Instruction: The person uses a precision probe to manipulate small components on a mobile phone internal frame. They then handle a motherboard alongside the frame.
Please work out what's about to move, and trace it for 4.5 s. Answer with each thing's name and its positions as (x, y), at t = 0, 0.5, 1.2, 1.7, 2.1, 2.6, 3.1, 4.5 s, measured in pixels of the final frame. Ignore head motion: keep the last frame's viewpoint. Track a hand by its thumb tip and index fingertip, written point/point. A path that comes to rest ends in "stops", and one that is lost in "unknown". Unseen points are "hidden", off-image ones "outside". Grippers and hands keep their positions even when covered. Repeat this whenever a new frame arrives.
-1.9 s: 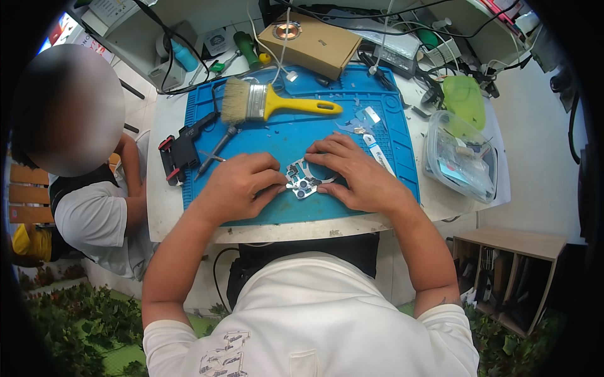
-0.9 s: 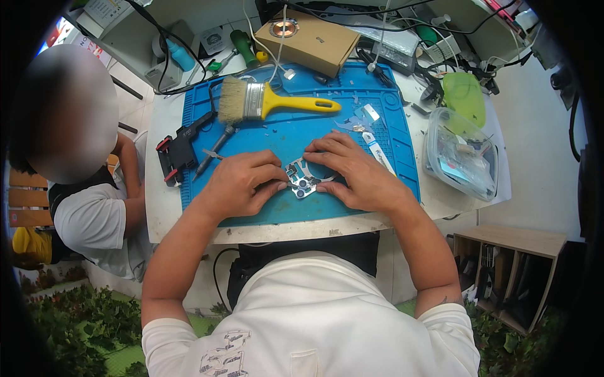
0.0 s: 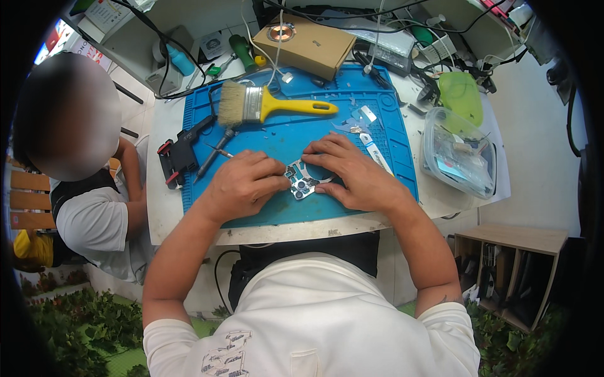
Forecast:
metal phone internal frame with round cutout: (314, 175) (315, 176) (310, 173) (305, 168) (324, 176) (311, 187) (310, 187) (308, 168)
slim metal precision probe knife: (245, 164) (248, 171) (248, 181) (250, 190) (254, 193) (264, 195) (274, 189) (246, 186)
left hand: (276, 189)/(287, 184) (278, 193)/(291, 186) (255, 186)/(254, 176) (254, 189)/(254, 181) (263, 191)/(265, 180) (276, 190)/(278, 178) (281, 187)/(283, 177) (256, 182)/(263, 173)
right hand: (319, 191)/(307, 161) (318, 191)/(306, 160) (308, 192)/(317, 169) (304, 187)/(305, 179) (325, 189)/(332, 158) (300, 202)/(323, 164) (300, 201)/(323, 164) (317, 188)/(333, 166)

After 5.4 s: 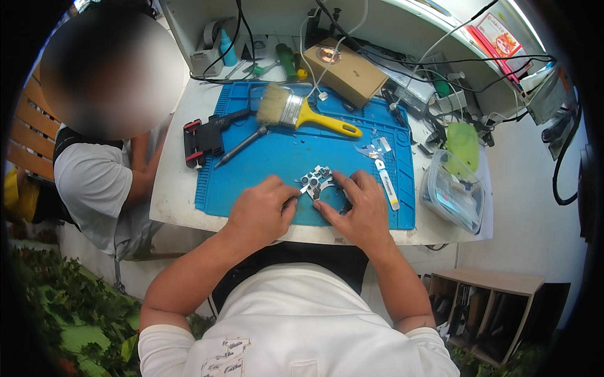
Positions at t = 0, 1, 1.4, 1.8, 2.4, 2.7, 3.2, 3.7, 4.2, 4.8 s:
slim metal precision probe knife: (287, 201) (290, 207) (289, 208) (289, 207) (272, 193) (264, 186) (249, 173) (252, 172) (254, 167) (258, 165)
left hand: (292, 201)/(295, 194) (297, 206)/(300, 196) (298, 206)/(301, 196) (300, 203)/(302, 194) (295, 209)/(297, 196) (278, 205)/(284, 192) (288, 196)/(294, 188) stops
right hand: (318, 206)/(337, 176) (318, 208)/(336, 176) (317, 208)/(336, 176) (318, 208)/(335, 176) (317, 206)/(329, 173) (324, 203)/(328, 170) (326, 202)/(313, 173) stops

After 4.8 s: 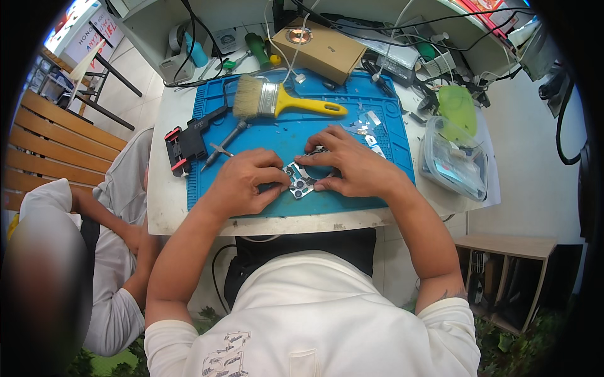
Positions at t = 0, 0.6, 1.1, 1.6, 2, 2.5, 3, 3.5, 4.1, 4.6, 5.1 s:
metal phone internal frame with round cutout: (311, 176) (310, 175) (322, 168) (325, 166) (324, 169) (323, 173) (322, 173) (330, 171) (338, 173) (342, 177) (402, 250)
slim metal precision probe knife: (243, 162) (244, 167) (244, 163) (226, 158) (260, 150) (240, 157) (242, 130) (215, 116) (236, 130) (241, 141) (275, 169)
left hand: (277, 191)/(286, 183) (268, 164)/(269, 151) (247, 179)/(242, 167) (250, 171)/(241, 164) (286, 156)/(282, 154) (283, 162)/(277, 160) (277, 136)/(270, 138) (247, 118)/(249, 125) (265, 138)/(266, 142) (273, 148)/(273, 152) (307, 188)/(305, 188)
right hand: (318, 190)/(298, 164) (317, 189)/(298, 162) (324, 188)/(329, 149) (335, 198)/(349, 156) (337, 203)/(357, 172) (332, 203)/(351, 178) (333, 203)/(352, 179) (351, 191)/(362, 178) (338, 198)/(351, 159) (348, 196)/(350, 164) (389, 265)/(412, 240)

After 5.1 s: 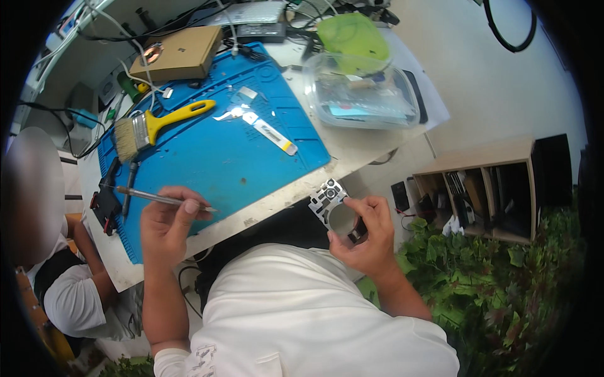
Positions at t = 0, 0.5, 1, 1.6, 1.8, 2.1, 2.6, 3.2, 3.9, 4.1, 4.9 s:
metal phone internal frame with round cutout: (339, 215) (331, 220) (311, 224) (308, 226) (307, 225) (299, 226) (297, 224) (298, 224) (297, 223) (299, 225) (293, 226)
slim metal precision probe knife: (159, 198) (245, 194) (246, 193) (261, 207) (273, 204) (276, 207) (280, 208) (280, 207) (280, 207) (277, 207) (290, 178)
left hand: (193, 201)/(197, 199) (279, 210)/(277, 208) (280, 199)/(283, 193) (291, 187)/(297, 179) (296, 188)/(300, 182) (289, 202)/(296, 196) (285, 211)/(299, 202) (283, 211)/(297, 202) (278, 212)/(295, 203) (281, 211)/(296, 202) (298, 186)/(294, 169)
right hand: (332, 235)/(345, 201) (319, 238)/(343, 209) (315, 226)/(327, 209) (320, 218)/(319, 213) (318, 218)/(318, 215) (308, 214)/(308, 215) (321, 181)/(324, 191) (307, 184)/(327, 179) (308, 184)/(326, 178) (314, 197)/(320, 206) (303, 206)/(302, 212)

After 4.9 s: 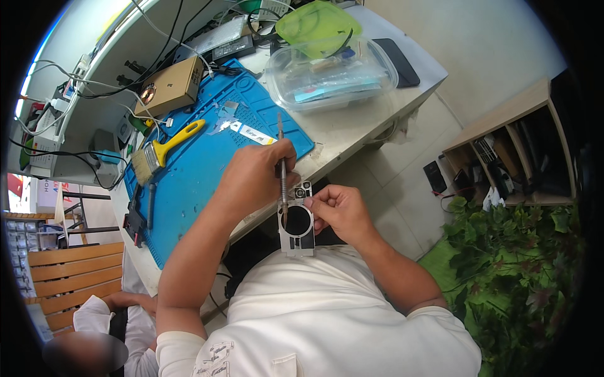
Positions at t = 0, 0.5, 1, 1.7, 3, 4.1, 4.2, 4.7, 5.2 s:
metal phone internal frame with round cutout: (296, 220) (297, 220) (296, 221) (292, 210) (283, 203) stops
slim metal precision probe knife: (283, 173) (285, 173) (292, 178) (261, 207) (252, 225) (243, 227) stops
left hand: (293, 180)/(284, 164) (296, 181)/(284, 165) (296, 181)/(287, 168) (279, 212)/(267, 207) (272, 233)/(255, 227) (266, 231)/(253, 229) stops
right hand: (305, 199)/(307, 206) (304, 199)/(306, 206) (304, 201)/(307, 208) (308, 196)/(309, 203) (307, 221)/(307, 199) (310, 207)/(302, 198) (311, 208)/(304, 199) (317, 205)/(315, 202) (318, 206)/(313, 198)

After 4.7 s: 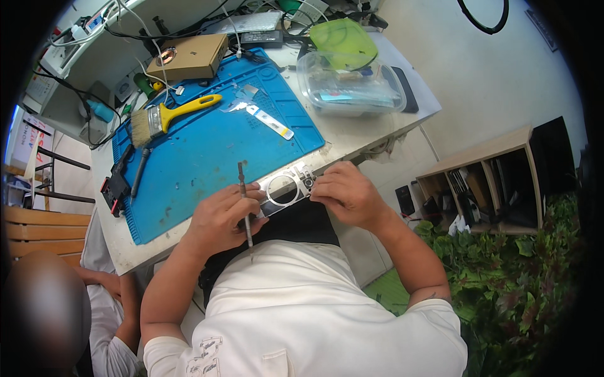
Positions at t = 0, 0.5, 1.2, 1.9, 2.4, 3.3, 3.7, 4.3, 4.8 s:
metal phone internal frame with round cutout: (283, 189) (284, 189) (283, 188) (222, 155) (274, 159) (268, 164) (261, 162) (246, 174) (309, 146)
slim metal precision probe knife: (245, 208) (244, 208) (242, 214) (161, 213) (120, 173) (102, 156) stops
yellow-handled paintbrush: (169, 115) (169, 115) (169, 115) (169, 115) (169, 115) (170, 114) (180, 111) (113, 136) (180, 147)
left hand: (260, 219)/(251, 212) (261, 218)/(251, 212) (259, 217)/(250, 214) (194, 177)/(181, 182) (131, 163)/(124, 161) (171, 130)/(171, 108) (181, 120)/(180, 107) (121, 129)/(123, 131) (195, 139)/(198, 138)
right hand: (316, 199)/(317, 195) (318, 199)/(316, 191) (329, 178)/(325, 172) (267, 164)/(265, 157) (288, 156)/(279, 163) (288, 148)/(272, 166) (279, 141)/(263, 165) (238, 154)/(261, 169) (315, 117)/(329, 142)

